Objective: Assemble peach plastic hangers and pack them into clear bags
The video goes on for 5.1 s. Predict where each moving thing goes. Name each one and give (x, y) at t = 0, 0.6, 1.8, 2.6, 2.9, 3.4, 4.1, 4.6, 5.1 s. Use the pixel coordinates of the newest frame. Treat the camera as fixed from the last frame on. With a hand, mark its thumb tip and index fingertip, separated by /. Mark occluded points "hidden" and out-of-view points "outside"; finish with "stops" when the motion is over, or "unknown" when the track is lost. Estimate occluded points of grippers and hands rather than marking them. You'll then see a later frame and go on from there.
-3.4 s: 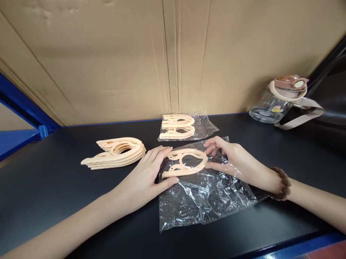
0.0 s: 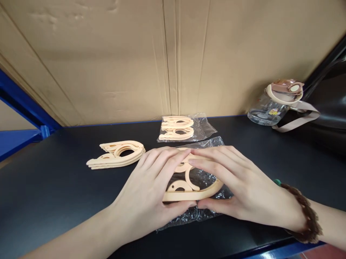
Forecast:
peach folding hanger: (190, 180) (251, 149) (203, 187) (186, 192) (184, 192) stops
peach folding hanger: (117, 152) (117, 152) (117, 152) (117, 152) (117, 152) (117, 152) (118, 152) (131, 143) (192, 186)
left hand: (192, 192)/(193, 154) (169, 201)/(179, 159) (171, 221)/(174, 159) (175, 213)/(174, 158) (175, 215)/(174, 158) (175, 214)/(174, 158) (117, 156)/(117, 143) (131, 148)/(130, 133) (185, 198)/(188, 164)
right hand: (199, 202)/(187, 165) (254, 154)/(240, 133) (224, 193)/(201, 157) (213, 187)/(197, 157) (213, 191)/(195, 158) (211, 196)/(195, 156) (220, 160)/(212, 140) (218, 158)/(211, 140) (204, 207)/(192, 168)

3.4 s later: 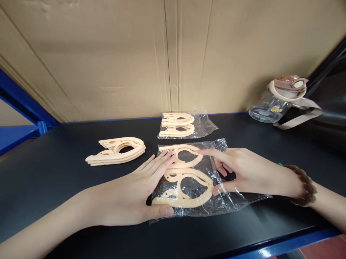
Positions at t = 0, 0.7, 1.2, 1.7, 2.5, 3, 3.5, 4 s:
clear plastic bag: (198, 181) (198, 182) (198, 182) (198, 182) (199, 183) (201, 187) (206, 193) (206, 193)
peach folding hanger: (182, 156) (182, 156) (182, 156) (182, 156) (182, 156) (183, 159) (185, 161) (182, 164)
peach folding hanger: (185, 189) (195, 200) stops
peach folding hanger: (117, 148) (118, 148) (131, 139) (196, 182) (240, 159) (236, 158) (212, 162) (199, 159)
left hand: (176, 211)/(175, 154) (117, 152)/(116, 139) (131, 144)/(130, 129) (187, 195)/(190, 161) (171, 167)/(171, 143) (172, 171)/(173, 145) (172, 172)/(175, 148) (157, 157)/(168, 149)
right hand: (212, 192)/(196, 153) (222, 157)/(213, 137) (220, 155)/(213, 136) (206, 204)/(194, 165) (247, 169)/(225, 139) (242, 171)/(223, 140) (224, 178)/(212, 141) (217, 170)/(208, 138)

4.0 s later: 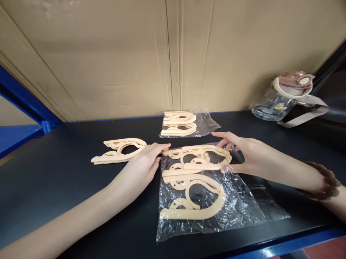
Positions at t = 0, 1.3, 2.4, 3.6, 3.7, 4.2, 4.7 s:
peach folding hanger: (201, 158) (190, 161) (189, 161) (186, 153) stops
peach folding hanger: (120, 149) (120, 149) (120, 149) (124, 148) (123, 148) (127, 147) (187, 165)
left hand: (159, 156)/(170, 147) (165, 153)/(169, 154) (176, 179)/(174, 145) (125, 157)/(126, 136) (126, 154)/(125, 137) (129, 149)/(126, 135) (180, 186)/(180, 152)
right hand: (220, 169)/(211, 136) (211, 165)/(206, 142) (210, 166)/(204, 141) (230, 137)/(225, 128) (227, 140)/(223, 130) (227, 138)/(225, 125) (214, 191)/(203, 150)

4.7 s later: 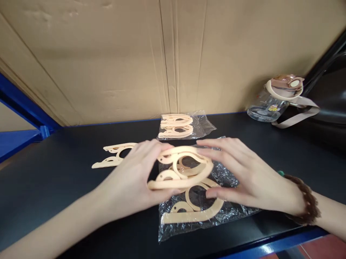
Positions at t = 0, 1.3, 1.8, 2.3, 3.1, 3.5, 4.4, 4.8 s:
clear plastic bag: (203, 191) (201, 179) (198, 180) (198, 180) (197, 180) (198, 179) stops
peach folding hanger: (181, 168) (242, 159) (231, 172) (216, 179) (196, 184) (190, 187) stops
left hand: (176, 187)/(175, 154) (175, 214)/(189, 166) (172, 227)/(188, 167) (170, 217)/(188, 165) (160, 216)/(181, 160) (162, 215)/(182, 159) (160, 210)/(182, 160) (124, 162)/(137, 133)
right hand: (207, 192)/(197, 153) (252, 167)/(227, 137) (243, 180)/(223, 157) (234, 190)/(217, 159) (221, 194)/(214, 169) (216, 196)/(206, 169) (217, 186)/(197, 159) (221, 163)/(206, 143)

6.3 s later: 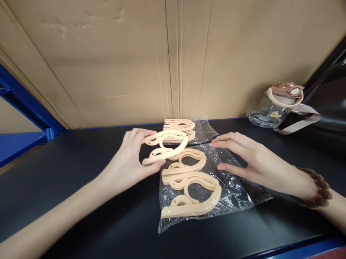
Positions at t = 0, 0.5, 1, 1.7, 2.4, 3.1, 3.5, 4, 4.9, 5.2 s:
peach folding hanger: (165, 146) (201, 186) (233, 145) (221, 170) (201, 172) (201, 169) (202, 169) (199, 170) (193, 171) (195, 171)
left hand: (162, 158)/(157, 137) (192, 205)/(198, 164) (184, 192)/(182, 152) (183, 196)/(184, 155) (186, 195)/(187, 158) (186, 191)/(187, 157) (185, 193)/(187, 158) (187, 193)/(185, 155) (186, 192)/(191, 161) (190, 187)/(193, 155)
right hand: (220, 167)/(210, 148) (211, 215)/(192, 169) (234, 158)/(224, 132) (233, 183)/(212, 150) (225, 176)/(207, 140) (220, 183)/(202, 144) (223, 180)/(204, 143) (217, 185)/(201, 148) (211, 180)/(199, 146) (225, 144)/(223, 133)

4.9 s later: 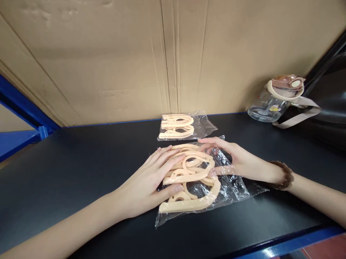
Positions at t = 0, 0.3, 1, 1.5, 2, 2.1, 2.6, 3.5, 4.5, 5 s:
clear plastic bag: (200, 178) (203, 178) (212, 176) (206, 172) (202, 183) (205, 187) (224, 205) (229, 141) (179, 124) (179, 125)
clear bag of peach hangers: (185, 127) (185, 127) (185, 127) (185, 127) (185, 127) (185, 127) (178, 123) (173, 125) hidden hidden
left hand: (184, 188)/(189, 156) (187, 183)/(191, 150) (258, 251)/(240, 180) (235, 217)/(245, 196) (222, 140)/(219, 146) (220, 131)/(212, 125) (204, 121)/(200, 114) (180, 140)/(184, 134) (183, 138)/(182, 117) (189, 151)/(190, 123)
right hand: (210, 175)/(197, 141) (223, 139)/(222, 128) (229, 143)/(214, 123) (214, 167)/(198, 150) (209, 187)/(194, 170) (211, 189)/(196, 173) (241, 243)/(217, 193) (237, 147)/(220, 142) (181, 111)/(171, 104) (176, 116)/(170, 113)

